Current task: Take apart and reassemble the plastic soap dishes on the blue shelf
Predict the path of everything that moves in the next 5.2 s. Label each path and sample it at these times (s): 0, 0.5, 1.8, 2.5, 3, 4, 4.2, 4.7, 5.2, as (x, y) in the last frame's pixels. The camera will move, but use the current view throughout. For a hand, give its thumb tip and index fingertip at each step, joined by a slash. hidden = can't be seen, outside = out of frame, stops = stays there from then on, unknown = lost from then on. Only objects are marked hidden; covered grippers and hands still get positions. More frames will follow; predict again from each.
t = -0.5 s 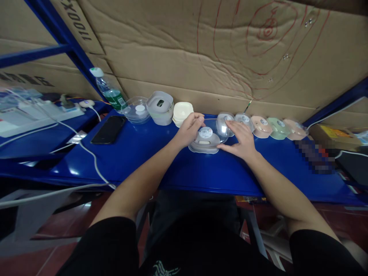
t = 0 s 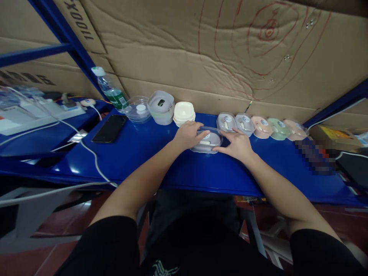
gray soap dish with cream base: (206, 143) (206, 143) (209, 125) (208, 119) stops
clear plastic lid: (207, 139) (207, 140) (209, 122) (208, 117) stops
cream soap dish base: (184, 110) (184, 110) (184, 110) (185, 111) (196, 112) (201, 147) stops
gray slotted soap tray: (161, 103) (161, 103) (161, 103) (161, 103) (161, 103) (161, 102) (160, 102) (165, 87) (207, 128)
left hand: (208, 132)/(204, 127) (208, 136)/(203, 131) (208, 143)/(203, 137) (186, 123)/(186, 115) (183, 117)/(187, 113) (158, 116)/(161, 111) (157, 115)/(160, 113) (166, 105)/(158, 102) (195, 119)/(194, 120)
right hand: (211, 149)/(218, 131) (211, 152)/(216, 132) (211, 152)/(210, 129) (210, 153)/(210, 131) (212, 148)/(217, 122) (213, 147)/(211, 138) (213, 148)/(211, 140) (213, 148)/(210, 140) (213, 146)/(225, 116)

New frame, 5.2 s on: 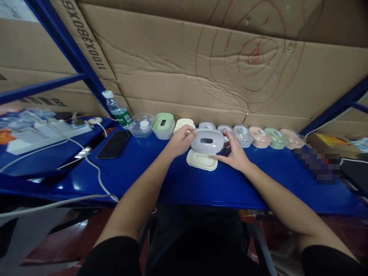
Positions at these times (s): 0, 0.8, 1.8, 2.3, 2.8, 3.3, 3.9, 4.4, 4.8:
gray slotted soap tray: (207, 141) (202, 156) (203, 157) (203, 157) (203, 157) (209, 158) (264, 160) (289, 155) (292, 161)
clear plastic lid: (142, 123) (142, 123) (138, 110) (204, 149) (204, 154) (209, 155) (265, 157) (290, 153) (293, 159)
left hand: (195, 133)/(194, 134) (175, 123)/(174, 124) (141, 110)/(138, 111) (200, 134)/(199, 141) (200, 144)/(191, 151) (204, 146)/(196, 152) (201, 141)/(197, 140) (200, 146)/(198, 142) (189, 133)/(186, 130)
right hand: (214, 158)/(223, 129) (208, 170)/(207, 146) (211, 169)/(208, 144) (212, 162)/(212, 138) (212, 167)/(211, 146) (213, 171)/(211, 146) (269, 166)/(268, 154) (285, 156)/(294, 150) (232, 148)/(236, 136)

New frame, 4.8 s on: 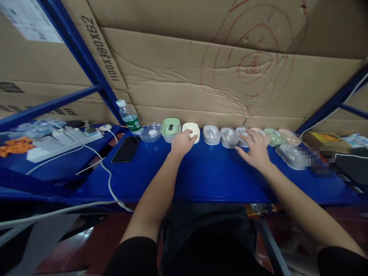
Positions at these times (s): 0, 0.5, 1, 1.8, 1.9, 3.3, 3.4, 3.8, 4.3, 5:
cream soap dish base: (191, 130) (191, 130) (191, 130) (192, 130) (192, 132) (206, 162) (206, 162) (206, 162) (207, 165) hidden
green slotted soap tray: (170, 127) (170, 127) (170, 127) (170, 127) (170, 127) (172, 126) (172, 126) (171, 116) (207, 149) (207, 155)
left hand: (195, 136)/(192, 133) (157, 129)/(150, 123) (156, 136)/(156, 132) (193, 139)/(193, 135) (191, 139)/(193, 138) (173, 138)/(173, 133) (172, 139)/(171, 134) (172, 125)/(165, 122) (200, 140)/(193, 150) (173, 129)/(171, 127)
right hand: (236, 147)/(239, 137) (210, 157)/(208, 150) (211, 156)/(209, 149) (210, 158)/(207, 151) (210, 158)/(207, 151) (212, 156)/(209, 152) (212, 157)/(209, 152) (212, 155)/(210, 146) (211, 166)/(212, 137) (210, 170)/(206, 146)

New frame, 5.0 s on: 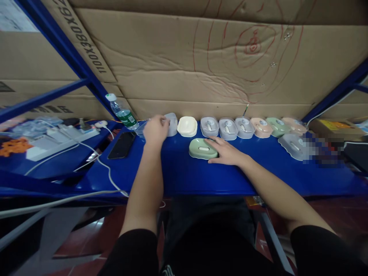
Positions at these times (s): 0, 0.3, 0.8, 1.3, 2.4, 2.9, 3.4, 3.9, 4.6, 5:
green slotted soap tray: (203, 149) (203, 149) (203, 148) (203, 148) (204, 149) (203, 150) (212, 155) (239, 151) (271, 148) (283, 150)
clear plastic lid: (141, 129) (149, 124) (150, 110) (206, 139) (204, 146) (203, 146) (212, 152) (240, 148) (272, 144) (284, 146)
left hand: (167, 122)/(165, 120) (151, 134)/(150, 130) (153, 114)/(147, 112) (201, 130)/(202, 133) (200, 135)/(195, 143) (199, 136)/(201, 139) (202, 136)/(201, 136) (193, 137)/(189, 132) (189, 136)/(187, 134) (189, 130)/(185, 129)
right hand: (207, 164)/(203, 139) (208, 163)/(203, 141) (206, 160)/(205, 132) (209, 153)/(210, 127) (207, 158)/(207, 135) (211, 154)/(200, 142) (211, 162)/(204, 156) (199, 158)/(202, 143) (252, 120)/(252, 119) (269, 114)/(267, 120)

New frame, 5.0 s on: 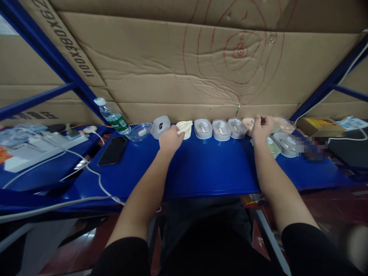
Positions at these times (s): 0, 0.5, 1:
green slotted soap tray: (273, 148) (264, 147) (264, 147)
clear plastic lid: (273, 145) (265, 144) (265, 144)
cream soap dish base: (183, 127) (202, 130) (196, 154)
left hand: (183, 133)/(178, 132) (187, 129)/(185, 131) (188, 142)/(182, 143)
right hand: (259, 114)/(257, 120) (224, 132)/(226, 117) (206, 153)/(205, 147)

